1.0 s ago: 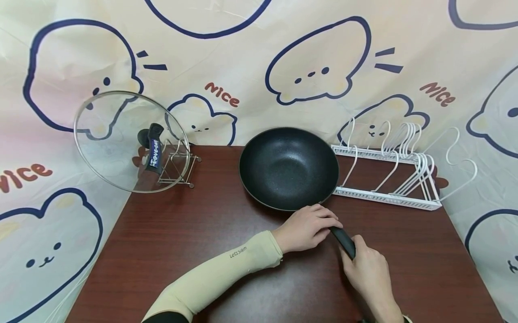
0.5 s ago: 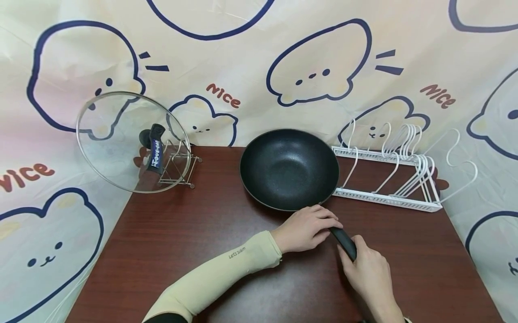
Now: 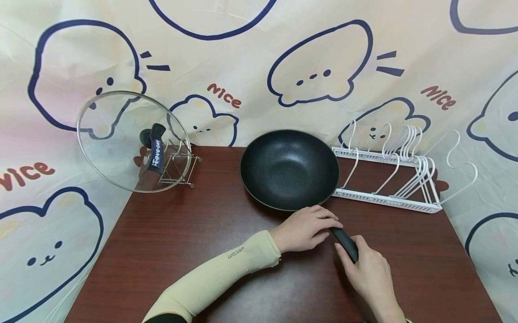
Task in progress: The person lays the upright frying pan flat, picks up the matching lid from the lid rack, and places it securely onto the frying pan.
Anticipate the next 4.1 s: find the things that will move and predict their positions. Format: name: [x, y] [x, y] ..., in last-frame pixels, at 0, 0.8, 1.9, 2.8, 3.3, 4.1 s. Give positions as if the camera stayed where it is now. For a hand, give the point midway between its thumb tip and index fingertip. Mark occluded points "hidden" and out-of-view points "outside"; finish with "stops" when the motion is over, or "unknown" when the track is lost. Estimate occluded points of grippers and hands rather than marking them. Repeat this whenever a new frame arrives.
left hand: [330, 229] [324, 229] [225, 151] [157, 140] [148, 145] [157, 149]

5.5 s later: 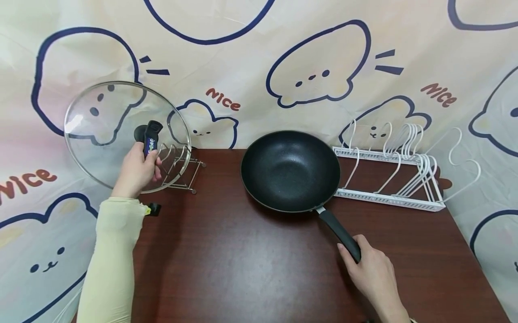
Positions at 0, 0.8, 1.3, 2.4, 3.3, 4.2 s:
glass pan lid with black handle: [128, 137] [108, 125] [114, 121] [177, 128] [211, 140] [233, 145]
left hand: [150, 151] [136, 144] [137, 141] [181, 146] [205, 156] [223, 156]

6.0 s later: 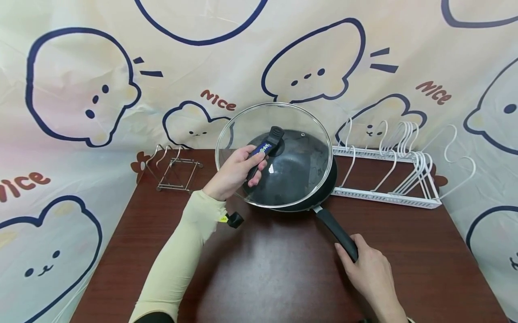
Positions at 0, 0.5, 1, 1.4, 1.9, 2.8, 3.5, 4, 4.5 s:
glass pan lid with black handle: [274, 155] [279, 158] [285, 160] [286, 161] [286, 162] [286, 166] stops
left hand: [260, 156] [264, 157] [270, 158] [272, 158] [273, 159] [275, 160] stops

